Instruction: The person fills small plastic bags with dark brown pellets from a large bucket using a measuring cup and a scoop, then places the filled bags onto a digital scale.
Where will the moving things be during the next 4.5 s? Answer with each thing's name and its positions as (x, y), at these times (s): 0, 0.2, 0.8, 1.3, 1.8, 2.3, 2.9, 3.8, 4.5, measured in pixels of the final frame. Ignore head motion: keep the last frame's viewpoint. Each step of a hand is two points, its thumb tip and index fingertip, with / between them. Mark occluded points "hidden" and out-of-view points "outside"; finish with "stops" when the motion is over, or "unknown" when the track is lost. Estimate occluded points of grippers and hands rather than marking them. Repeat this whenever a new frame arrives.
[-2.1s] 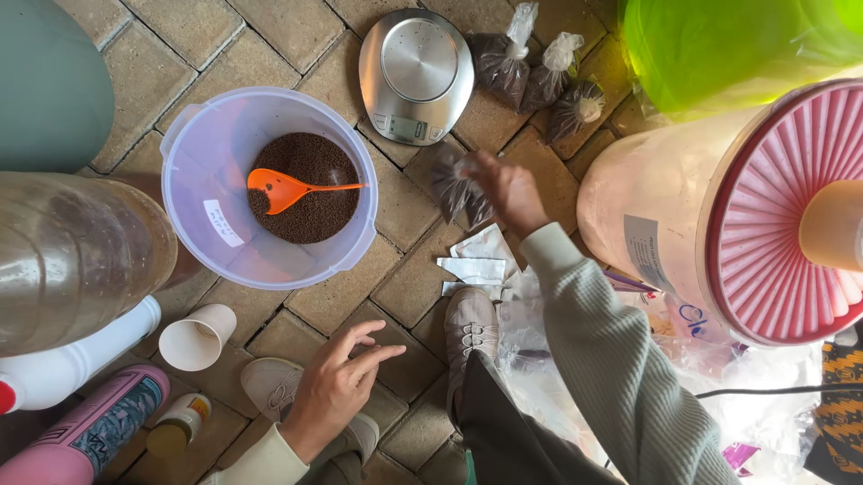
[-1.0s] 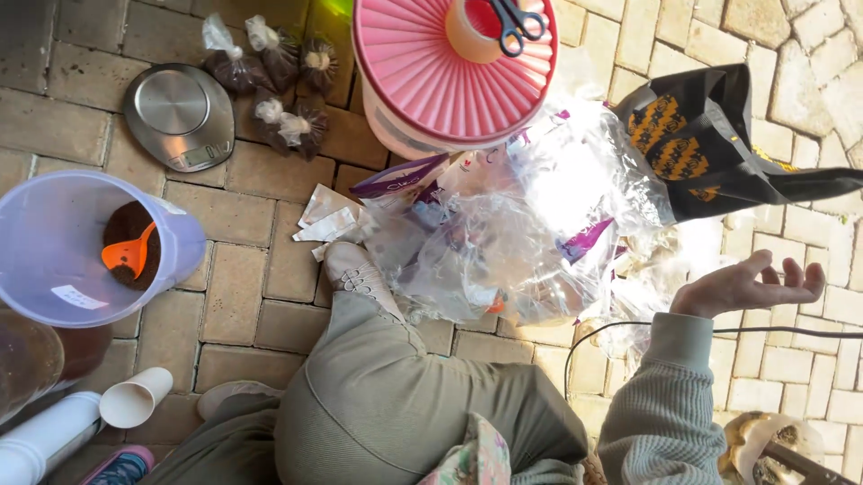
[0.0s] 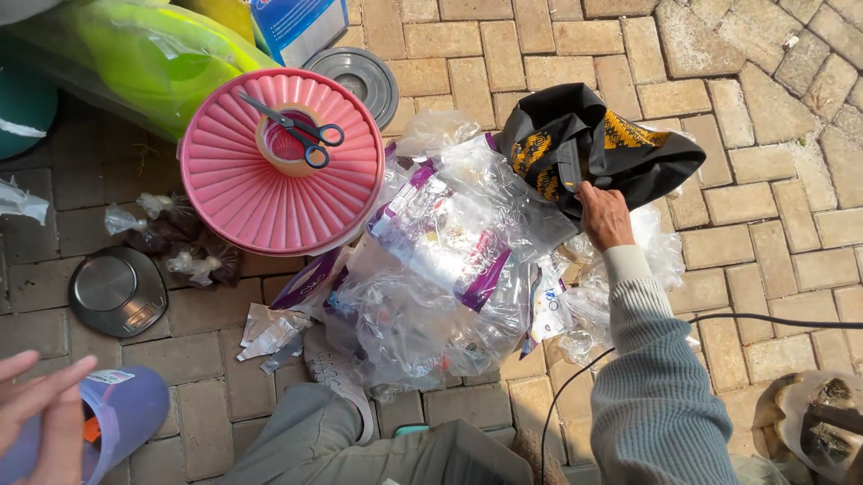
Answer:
black and yellow tote bag: (587, 148) (566, 170) (566, 231) (577, 247) (559, 223) (515, 324) hidden hidden hidden
pack of zip bags with yellow label: hidden hidden hidden hidden hidden (418, 306) (242, 466) (252, 451) (244, 456)
left hand: (145, 336)/(149, 313) (429, 216)/(439, 204) (518, 274)/(514, 232) (467, 262)/(480, 226) (29, 481)/(16, 455) outside/(140, 451) outside/(243, 478) (211, 476)/(213, 468) (240, 472)/(245, 461)
right hand: (579, 195)/(582, 194) (528, 240)/(529, 231) (548, 249)/(559, 234) (528, 231)/(529, 215) (548, 233)/(554, 213) (406, 323)/(413, 291) (251, 465)/outside (293, 445)/(269, 454) (237, 444)/(231, 432)

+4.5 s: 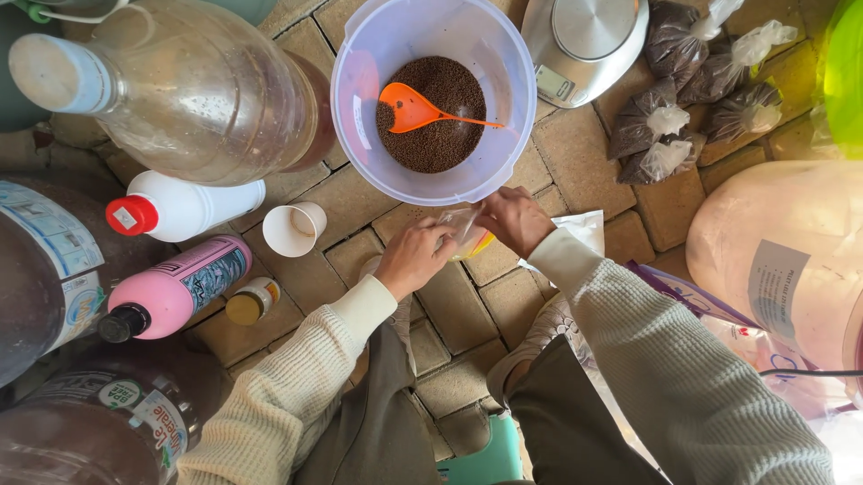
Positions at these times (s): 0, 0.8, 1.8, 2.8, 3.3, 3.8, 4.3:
small clear zip bag: (462, 218) (539, 157) stops
left hand: (449, 239)/(451, 231) (457, 249)/(458, 244) (461, 248)/(459, 241) (461, 251)/(459, 247) (459, 257)/(459, 243) (458, 247)/(456, 242) (467, 251)/(459, 239)
right hand: (477, 223)/(485, 210) (483, 248)/(481, 226) (472, 253)/(471, 231) (478, 252)/(479, 235) (554, 180)/(574, 165) (474, 250)/(477, 238) (552, 177)/(551, 177)

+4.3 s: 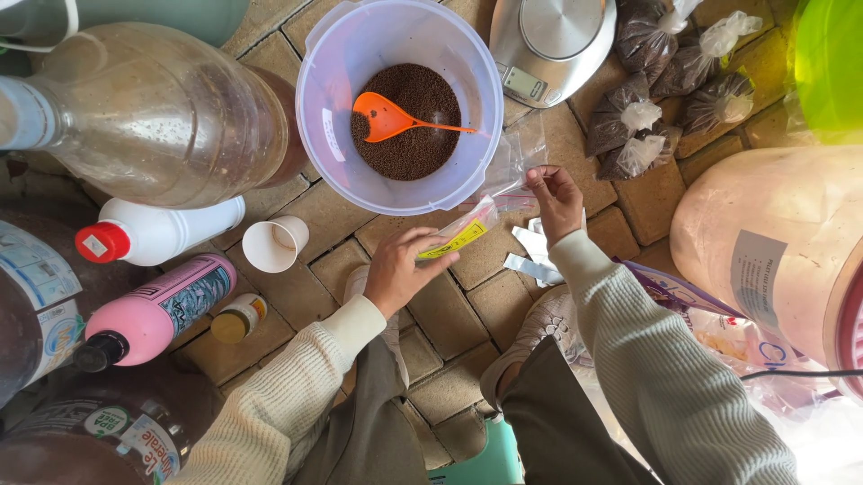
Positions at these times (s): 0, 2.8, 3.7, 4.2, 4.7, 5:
translucent purple bucket of pellets: (399, 108) (399, 108) (399, 108) (406, 107) (397, 85) (394, 85)
orange plastic scoop: (391, 119) (391, 119) (391, 119) (391, 119) (411, 56) (385, 92)
small clear zip bag: (510, 175) (509, 131) stops
left hand: (449, 254)/(440, 241) (310, 277)/(318, 266) (349, 142)/(343, 136) (385, 202)/(335, 144) (367, 177)/(321, 110) (371, 178)/(323, 110)

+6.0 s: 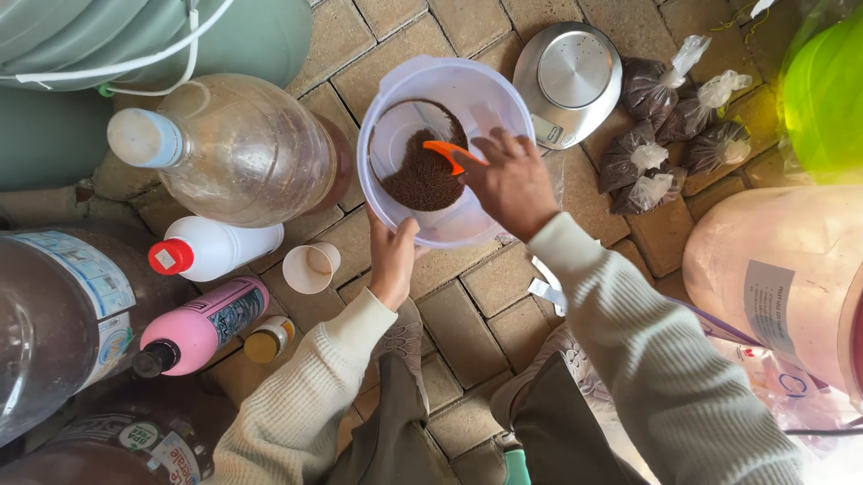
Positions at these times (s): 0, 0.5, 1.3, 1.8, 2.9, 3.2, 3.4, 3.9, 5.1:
translucent purple bucket of pellets: (446, 152) (426, 154) (436, 160) stops
small clear zip bag: (532, 198) (532, 198) (518, 239) (495, 264) (482, 277) (474, 286) (470, 283) (468, 284) (463, 274)
left hand: (414, 225)/(375, 184) (417, 228)/(392, 205) (504, 272)/(508, 251) (492, 293)/(485, 272) (483, 317)/(479, 281) (467, 305)/(476, 276) (482, 319)/(478, 283) (464, 305)/(467, 274) (453, 293)/(457, 286)
right hand: (470, 168)/(467, 152) (514, 238)/(504, 212) (523, 260)/(514, 256) (494, 272)/(489, 271) (480, 294)/(477, 293) (481, 298)/(474, 297) (476, 304)/(475, 298) (477, 298)/(478, 297) (478, 285)/(491, 277)

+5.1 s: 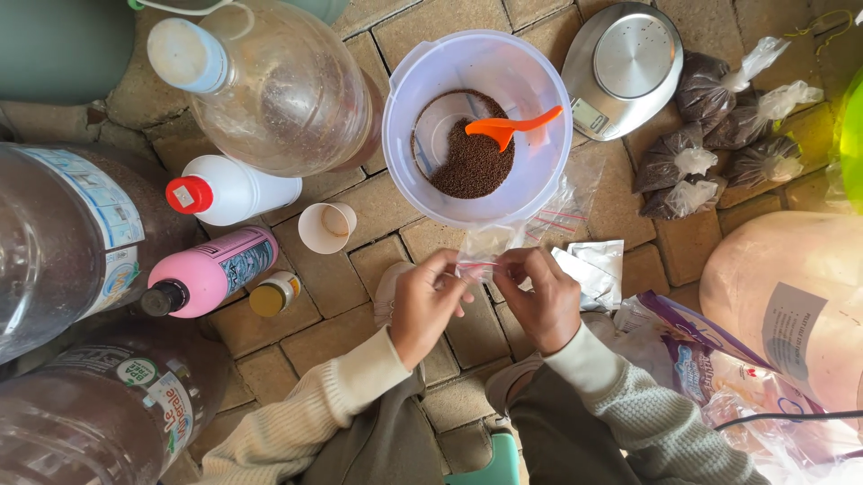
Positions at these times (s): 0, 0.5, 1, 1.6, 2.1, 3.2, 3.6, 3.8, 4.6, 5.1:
orange plastic scoop: (500, 129) (500, 129) (500, 129) (500, 129) (500, 129) (500, 129) (500, 129) (491, 125) (485, 150) (482, 157)
small clear zip bag: (485, 255) (483, 215) (439, 114) (485, 134) (497, 155) (499, 175) (472, 162) (453, 141) (441, 128) (418, 103)
left hand: (470, 274)/(475, 266) (451, 204)/(455, 229) (438, 126)/(416, 134) (472, 143)/(466, 116) (477, 157)/(485, 140) (499, 197)/(519, 147) (486, 194)/(483, 124) (478, 160)/(448, 98) (473, 138)/(419, 78) (456, 122)/(400, 50)
right hand: (498, 269)/(512, 261) (521, 190)/(498, 212) (446, 137)/(452, 127) (496, 139)/(531, 106) (519, 163)/(529, 131) (508, 162)/(521, 138) (488, 156)/(494, 130) (496, 114)/(504, 99) (499, 141)/(505, 145) (521, 140)/(506, 140)

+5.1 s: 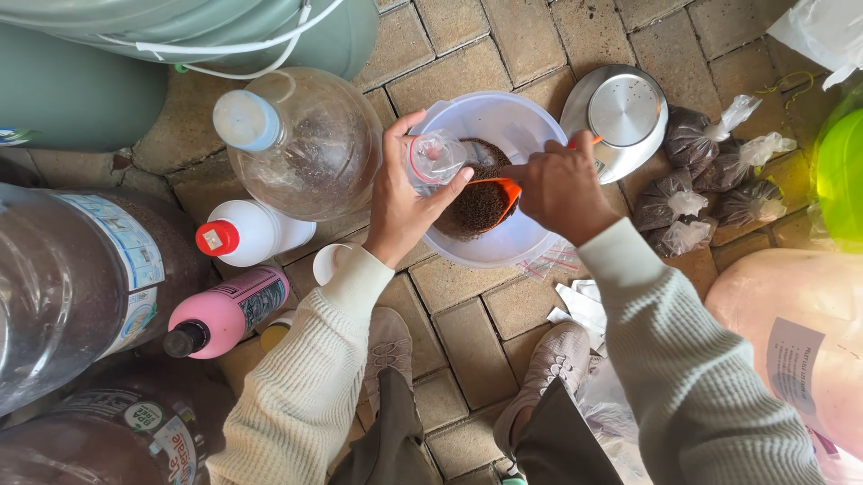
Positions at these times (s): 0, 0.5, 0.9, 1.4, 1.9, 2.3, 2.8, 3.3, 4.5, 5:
orange plastic scoop: (488, 201) (540, 164) (530, 154) (513, 162) (510, 147) (528, 138) (481, 207) (479, 198) stops
small clear zip bag: (436, 159) (467, 177) (481, 175) (479, 182) (476, 173) (467, 163) (462, 161) (485, 171) (502, 155) (549, 153)
left hand: (469, 175)/(420, 114) (485, 206)/(461, 126) (502, 203)/(478, 118) (496, 204)/(480, 114) (489, 190)/(468, 106) (485, 187)/(456, 106) (488, 181)/(450, 108) (502, 193)/(490, 136) (509, 144)/(521, 102) (496, 157)/(509, 144)
right hand: (523, 186)/(509, 186) (601, 147)/(583, 145) (593, 144)/(567, 134) (571, 150)/(548, 137) (576, 144)/(551, 124) (590, 132)/(572, 124) (509, 185)/(502, 181) (501, 163)/(507, 173) (515, 177)/(524, 146) (570, 155)/(573, 150)

